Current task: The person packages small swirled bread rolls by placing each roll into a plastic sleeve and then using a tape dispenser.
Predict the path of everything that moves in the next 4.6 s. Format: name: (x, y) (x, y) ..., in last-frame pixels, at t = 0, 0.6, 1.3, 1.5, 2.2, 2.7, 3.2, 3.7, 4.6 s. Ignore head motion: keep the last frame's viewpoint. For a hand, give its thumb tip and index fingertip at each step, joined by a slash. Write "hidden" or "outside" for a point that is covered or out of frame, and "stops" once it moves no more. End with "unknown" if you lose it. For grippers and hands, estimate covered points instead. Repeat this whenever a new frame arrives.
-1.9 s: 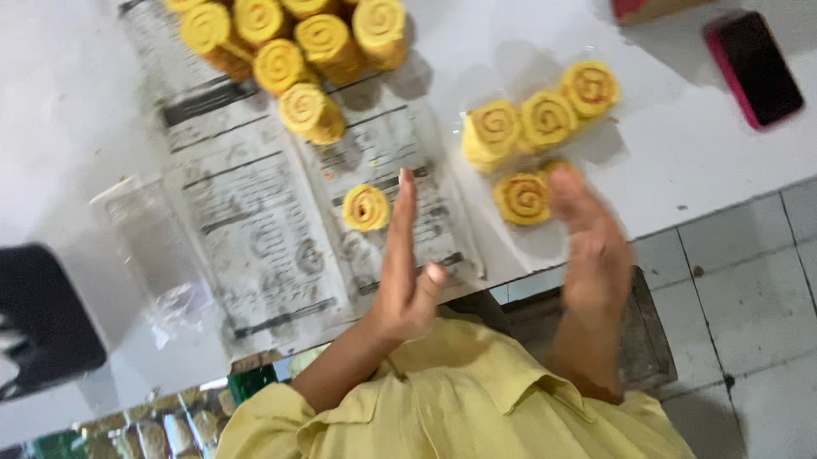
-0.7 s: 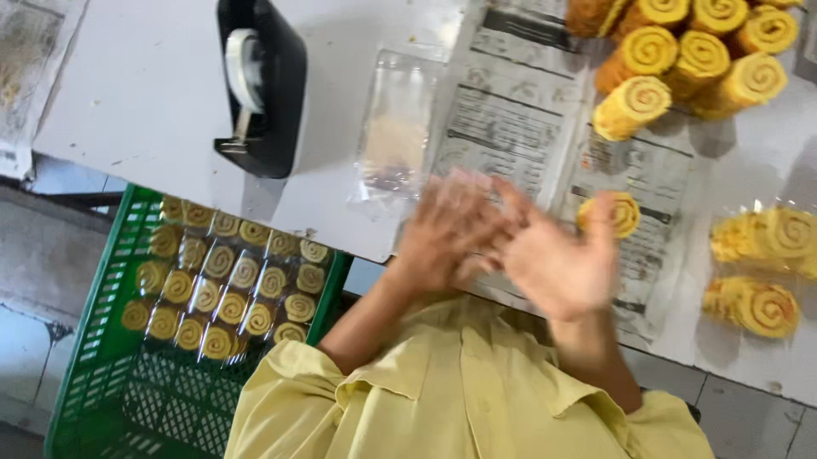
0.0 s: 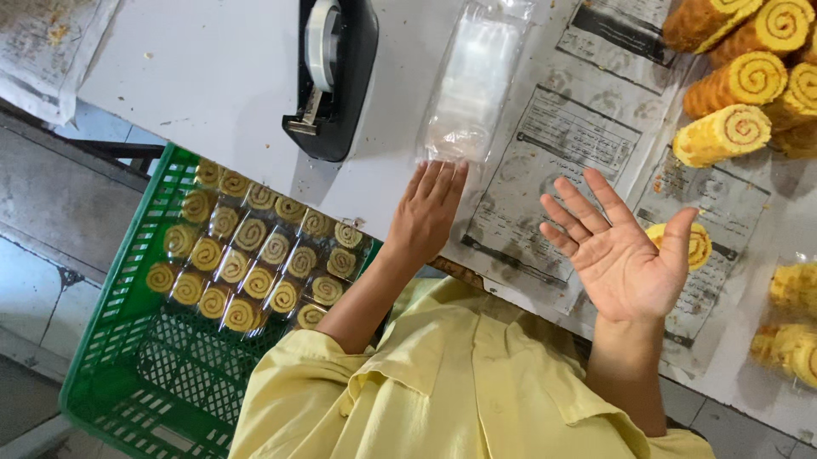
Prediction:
swirled bread roll slice: (689, 245) (689, 245) (689, 245) (689, 245) (689, 245) (689, 245) (689, 245) (672, 245) (705, 263)
clear plastic sleeve: (475, 87) (475, 89) (451, 198) (500, 215) (621, 262) (625, 274) (596, 260) (574, 244) (621, 269)
left hand: (440, 200)/(464, 167) (441, 189)/(472, 151) (444, 173)/(438, 183) (458, 222)/(446, 228) (546, 288)/(613, 256) (578, 289)/(639, 243) (566, 262)/(610, 226) (542, 257)/(588, 202) (598, 269)/(638, 223)
right hand: (692, 213)/(587, 175) (690, 212)/(590, 180) (630, 250)/(532, 252) (655, 267)/(585, 244) (661, 303)/(660, 285) (673, 288)/(670, 266) (749, 272)/(744, 229) (684, 274)/(670, 230) (683, 290)/(719, 242)

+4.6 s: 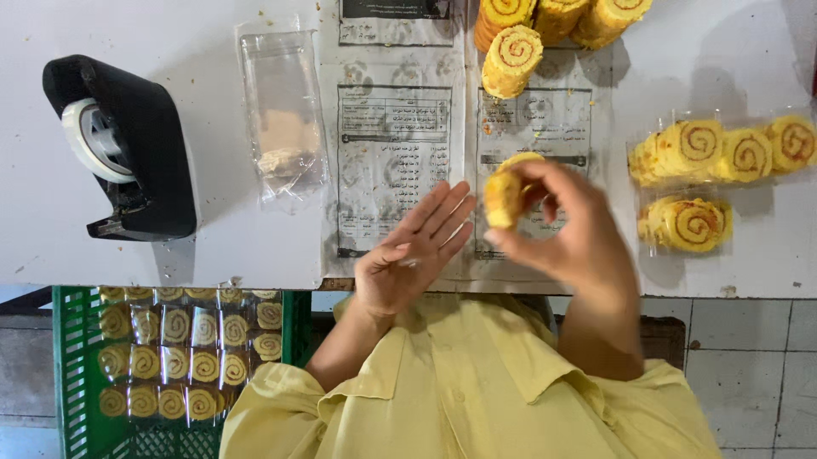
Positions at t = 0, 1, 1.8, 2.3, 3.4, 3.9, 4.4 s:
swirled bread roll slice: (503, 200) (464, 214) (461, 207) (442, 215) (430, 215) (432, 222) (442, 232)
clear plastic sleeve: (428, 240) (420, 236) (439, 223) (436, 218) (437, 213) (438, 222) (445, 233)
left hand: (409, 249)/(445, 186) (384, 219)/(445, 182) (430, 225)/(452, 191) (430, 208)/(442, 193) (429, 215)/(428, 198) (437, 224)/(429, 200) (456, 242)/(448, 204)
right hand: (493, 233)/(509, 176) (436, 236)/(474, 184) (452, 222)/(480, 185) (461, 237)/(457, 198) (485, 202)/(487, 168) (482, 212)/(491, 234) (451, 253)/(461, 264)

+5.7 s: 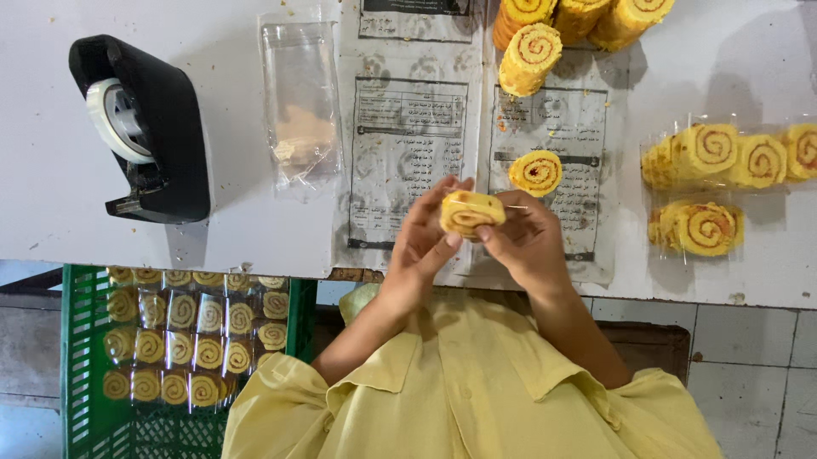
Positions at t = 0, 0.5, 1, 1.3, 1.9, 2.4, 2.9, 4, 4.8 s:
swirled bread roll slice: (471, 214) (470, 227) (469, 225) (468, 225) (464, 223) (400, 215) (393, 229) (378, 234) (382, 241)
clear plastic sleeve: (477, 214) (477, 224) (475, 224) (471, 225) (465, 223) (402, 214) (393, 229) (378, 234) (382, 241)
left hand: (459, 232)/(451, 179) (471, 241)/(469, 220) (473, 239)/(463, 218) (468, 235)/(461, 218) (469, 236)/(458, 216) (409, 227)/(394, 209) (94, 212)/(95, 208) (125, 211)/(148, 225) (132, 212)/(146, 227)
right hand: (477, 233)/(479, 208) (484, 240)/(484, 217) (486, 231)/(480, 219) (495, 232)/(480, 215) (484, 240)/(476, 211) (420, 225)/(423, 206) (402, 222)/(401, 206) (385, 226)/(381, 212) (389, 231)/(381, 209)

